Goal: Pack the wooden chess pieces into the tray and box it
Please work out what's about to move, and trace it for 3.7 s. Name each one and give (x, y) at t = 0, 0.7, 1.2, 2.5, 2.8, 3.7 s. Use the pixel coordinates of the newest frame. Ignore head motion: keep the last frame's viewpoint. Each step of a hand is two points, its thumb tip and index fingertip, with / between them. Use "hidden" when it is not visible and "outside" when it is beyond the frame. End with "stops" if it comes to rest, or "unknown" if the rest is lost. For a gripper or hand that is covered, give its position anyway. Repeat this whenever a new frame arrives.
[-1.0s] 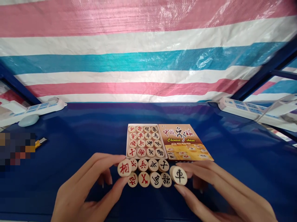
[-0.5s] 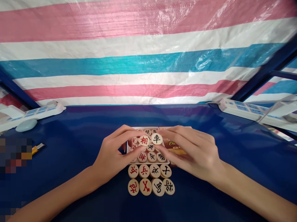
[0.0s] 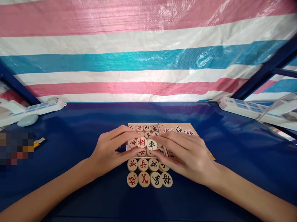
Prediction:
wooden chess piece with red 相: (142, 142) (143, 146) (144, 148) (141, 146) (134, 149) (132, 152)
wooden chess piece with black 車: (152, 145) (154, 147) (155, 149) (155, 144) (157, 145) (162, 151)
left hand: (140, 146)/(146, 138) (142, 150)/(147, 142) (142, 153)/(146, 142) (142, 152)/(140, 141) (135, 153)/(135, 146) (129, 130)/(133, 123)
right hand: (159, 153)/(154, 140) (159, 154)/(156, 142) (159, 157)/(157, 145) (159, 153)/(157, 142) (159, 151)/(157, 143) (167, 133)/(156, 137)

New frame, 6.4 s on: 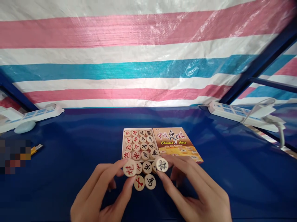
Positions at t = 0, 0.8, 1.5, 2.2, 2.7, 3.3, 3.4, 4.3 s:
wooden chess piece with red 炮: (129, 168) (140, 161) (139, 160) (136, 143) (136, 150) (136, 154) stops
wooden chess piece with black 將: (161, 165) (152, 161) (151, 162) (150, 142) (146, 150) (145, 153) stops
left hand: (126, 173)/(126, 161) (135, 167)/(139, 154) (135, 167)/(138, 153) (133, 148)/(136, 141) (135, 153)/(138, 147) (133, 148)/(135, 150) (133, 148)/(135, 149) (128, 139)/(130, 143)
right hand: (167, 174)/(166, 160) (154, 171)/(154, 156) (153, 171)/(153, 156) (154, 149)/(150, 141) (150, 156)/(143, 149) (151, 155)/(147, 154) (152, 155)/(147, 154) (155, 149)/(152, 151)

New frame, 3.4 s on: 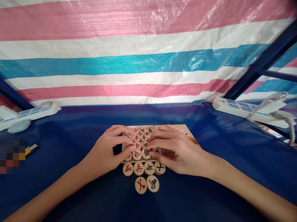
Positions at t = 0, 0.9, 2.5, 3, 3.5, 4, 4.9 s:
left hand: (133, 147)/(135, 148) (127, 138)/(130, 142) (116, 158)/(110, 167) (115, 159)/(109, 167) (121, 171)/(119, 164) (129, 189)/(120, 180) (136, 197)/(133, 185)
right hand: (154, 154)/(148, 154) (157, 149)/(154, 150) (190, 175)/(193, 177) unknown

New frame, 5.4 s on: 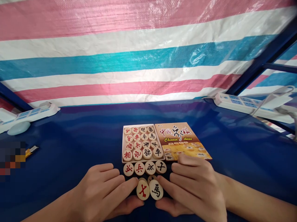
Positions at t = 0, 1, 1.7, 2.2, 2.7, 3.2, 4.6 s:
wooden chess piece with red 士: (143, 191) (138, 148) (138, 150) (139, 150) (139, 148) (138, 149) (140, 152)
wooden chess piece with black 馬: (156, 191) (150, 146) (149, 148) (150, 148) (150, 151) stops
left hand: (136, 196)/(138, 181) (138, 152)/(139, 142) (136, 154)/(138, 143) (135, 154)/(138, 143) (134, 154)/(137, 141) (136, 154)/(138, 142) (134, 156)/(139, 145)
right hand: (158, 202)/(158, 180) (156, 153)/(154, 141) (157, 155)/(152, 144) (156, 156)/(154, 144) (155, 160)/(156, 148) (156, 157)/(155, 145) (156, 158)/(154, 145)

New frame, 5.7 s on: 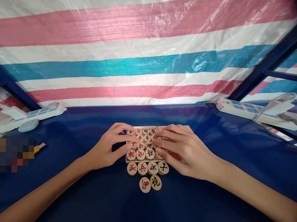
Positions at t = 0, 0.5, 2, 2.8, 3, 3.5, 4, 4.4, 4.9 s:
wooden chess piece with red 兵: (132, 168) (132, 168) (133, 170) (145, 160) (145, 157) (144, 147) (145, 153) (144, 149) (144, 150)
wooden chess piece with black 士: (163, 167) (163, 167) (165, 169) (155, 158) (155, 156) (154, 151) stops
left hand: (130, 143)/(140, 142) (128, 141)/(137, 142) (137, 180)/(127, 168) (144, 167)/(141, 153) (143, 163)/(143, 148) (145, 153)/(141, 143) (140, 159)/(144, 146) (142, 155)/(143, 143) (141, 156)/(142, 143)
right hand: (161, 151)/(153, 145) (162, 155)/(152, 148) (162, 175)/(177, 173) (157, 164)/(157, 152) (156, 163)/(157, 152) (156, 159)/(157, 147) stops

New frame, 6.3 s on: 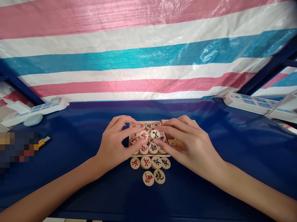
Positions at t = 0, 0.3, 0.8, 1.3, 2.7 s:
left hand: (142, 138)/(144, 131) (141, 137)/(146, 132) (139, 138)/(146, 134) (136, 136)/(142, 133) (132, 134)/(134, 138)
right hand: (158, 141)/(156, 130) (159, 143)/(150, 135) (171, 129)/(162, 125) (169, 128)/(161, 122) (167, 133)/(163, 136)

